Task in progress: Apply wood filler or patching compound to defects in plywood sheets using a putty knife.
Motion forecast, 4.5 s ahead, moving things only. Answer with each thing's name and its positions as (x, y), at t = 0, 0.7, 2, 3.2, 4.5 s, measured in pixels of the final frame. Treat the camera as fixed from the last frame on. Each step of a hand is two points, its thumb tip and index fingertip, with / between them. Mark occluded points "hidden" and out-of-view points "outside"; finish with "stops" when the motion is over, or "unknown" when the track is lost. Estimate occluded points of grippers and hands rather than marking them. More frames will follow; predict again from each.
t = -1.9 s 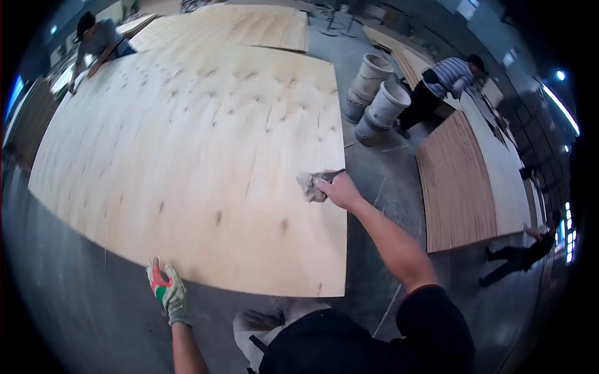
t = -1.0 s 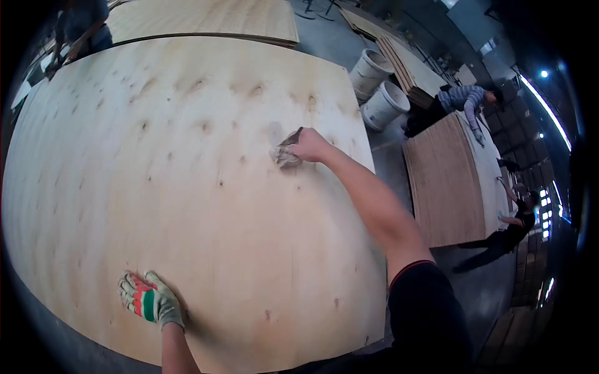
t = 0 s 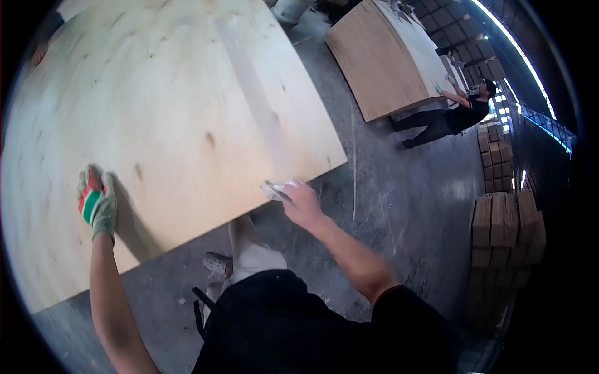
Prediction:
putty knife loaded with filler: (275, 192) (161, 20) (84, 75) hidden hidden
left hand: (105, 177)/(89, 166) (36, 227)/(28, 232) (36, 223)/(27, 228) unknown
right hand: (286, 199)/(278, 186) (160, 17)/(163, 21) (83, 73)/(88, 68) unknown

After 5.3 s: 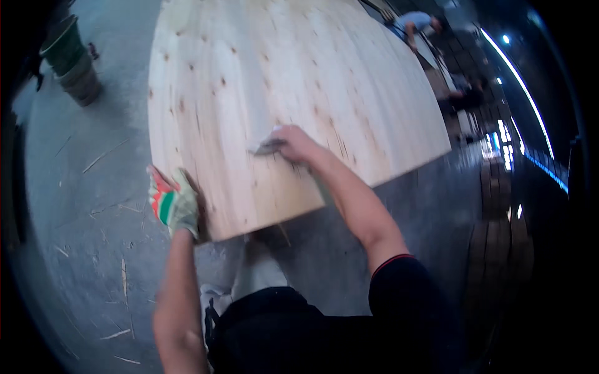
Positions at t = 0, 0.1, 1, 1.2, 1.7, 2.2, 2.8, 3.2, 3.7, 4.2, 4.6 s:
putty knife loaded with filler: (269, 145) (272, 206) (213, 240) (190, 226) outside outside outside outside outside outside outside
left hand: (173, 173)/(149, 168) (150, 177)/(148, 174) (49, 202)/(54, 208) (62, 110)/(67, 113) (91, 23)/(94, 26) (87, 20)/(87, 23) outside outside outside outside outside
right hand: (278, 146)/(266, 142) (282, 208)/(274, 200) (214, 250)/(220, 245) (188, 234)/(192, 231) outside outside outside outside outside outside outside

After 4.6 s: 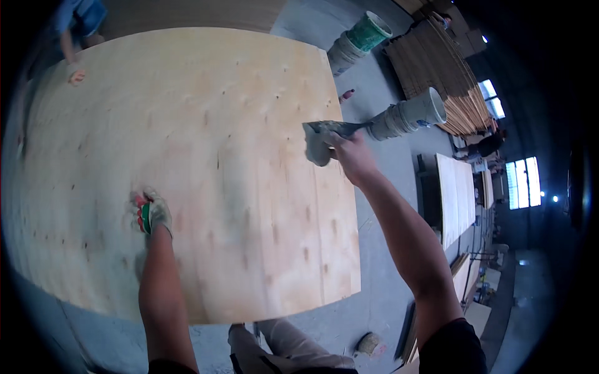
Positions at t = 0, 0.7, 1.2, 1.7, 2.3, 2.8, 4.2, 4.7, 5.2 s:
putty knife loaded with filler: (325, 135) (280, 165) (286, 317) (144, 250) (134, 190) (125, 326) (85, 264) (45, 179) (54, 300)
left hand: (157, 196)/(142, 199) (149, 187)/(129, 194) (134, 231)/(130, 219) (54, 239)/(51, 244) (62, 251)/(55, 256) (51, 257)/(56, 251) (22, 245)/(18, 248) (23, 247)/(19, 253) (22, 243)/(21, 242)
right hand: (327, 137)/(320, 134) (293, 168)/(284, 164) (289, 320)/(284, 313) (150, 258)/(151, 249) (141, 193)/(138, 188) (129, 331)/(128, 324) (85, 264)/(87, 260) (45, 183)/(47, 180) (57, 305)/(53, 298)

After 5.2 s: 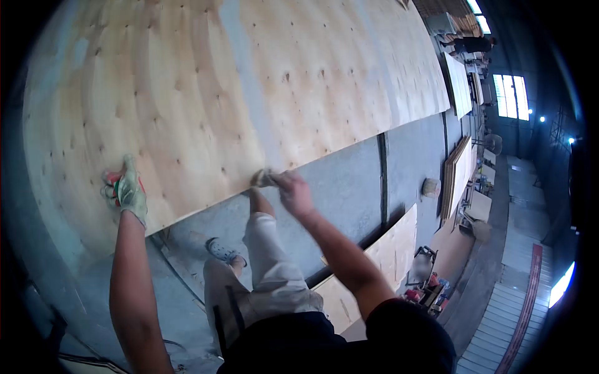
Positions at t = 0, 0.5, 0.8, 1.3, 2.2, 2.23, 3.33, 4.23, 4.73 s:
putty knife loaded with filler: (267, 179) (211, 62) (204, 15) (121, 71) (103, 251) (99, 251) (166, 216) (176, 121) (121, 144)
left hand: (125, 161)/(109, 174) (44, 170)/(42, 180) (52, 175)/(51, 190) (52, 175)/(45, 195) (48, 271)/(47, 260) (56, 288)/(55, 279) unknown
right hand: (275, 183)/(267, 175) (217, 68)/(217, 65) (208, 17)/(208, 17) (126, 69)/(124, 67) (110, 257)/(105, 245) (107, 258)/(103, 246) (161, 219)/(174, 217) (176, 130)/(182, 128) (115, 146)/(129, 148)

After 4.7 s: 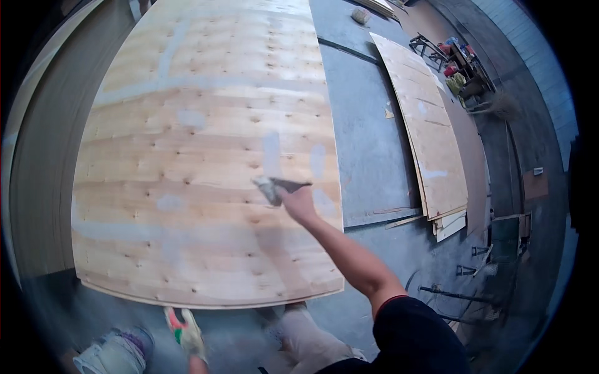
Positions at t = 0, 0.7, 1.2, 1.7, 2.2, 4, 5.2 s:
putty knife loaded with filler: (276, 187) (269, 102) (253, 200) (171, 347) outside (62, 261) (77, 249)
large knotty plywood sheet: (37, 79) (37, 79) (37, 79) (37, 79) (37, 79) hidden (117, 156)
left hand: (187, 313)/(168, 310) (190, 250)/(163, 250) (186, 241)/(161, 241) outside outside unknown
right hand: (277, 191)/(280, 184) (280, 105)/(279, 101) (259, 206)/(260, 195) (173, 351)/(171, 344) outside (58, 265)/(65, 266) (81, 238)/(76, 243)

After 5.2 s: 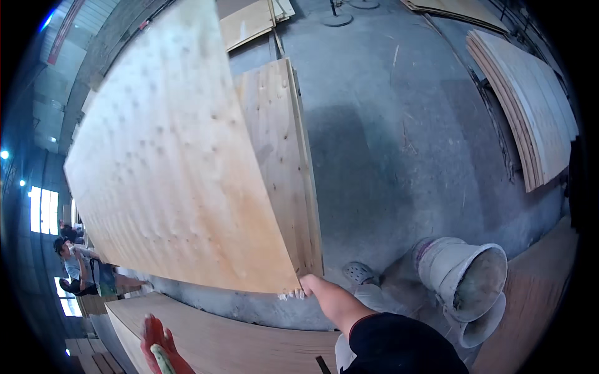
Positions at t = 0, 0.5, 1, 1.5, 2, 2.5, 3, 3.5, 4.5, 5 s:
putty knife loaded with filler: (294, 294) (360, 299) (469, 278) (457, 283) outside outside outside outside outside outside
large knotty plywood sheet: (173, 164) (199, 180) (199, 180) (199, 180) (199, 180) (199, 180) (199, 180) (199, 180) (199, 180) hidden
left hand: (155, 358)/(143, 326) (255, 315)/(256, 306) (424, 308)/(428, 304) (423, 345)/(424, 335) outside outside outside outside outside outside
right hand: (282, 286)/(285, 292) (356, 305)/(358, 306) (468, 279)/(469, 283) (458, 283)/(455, 283) outside outside outside outside outside outside

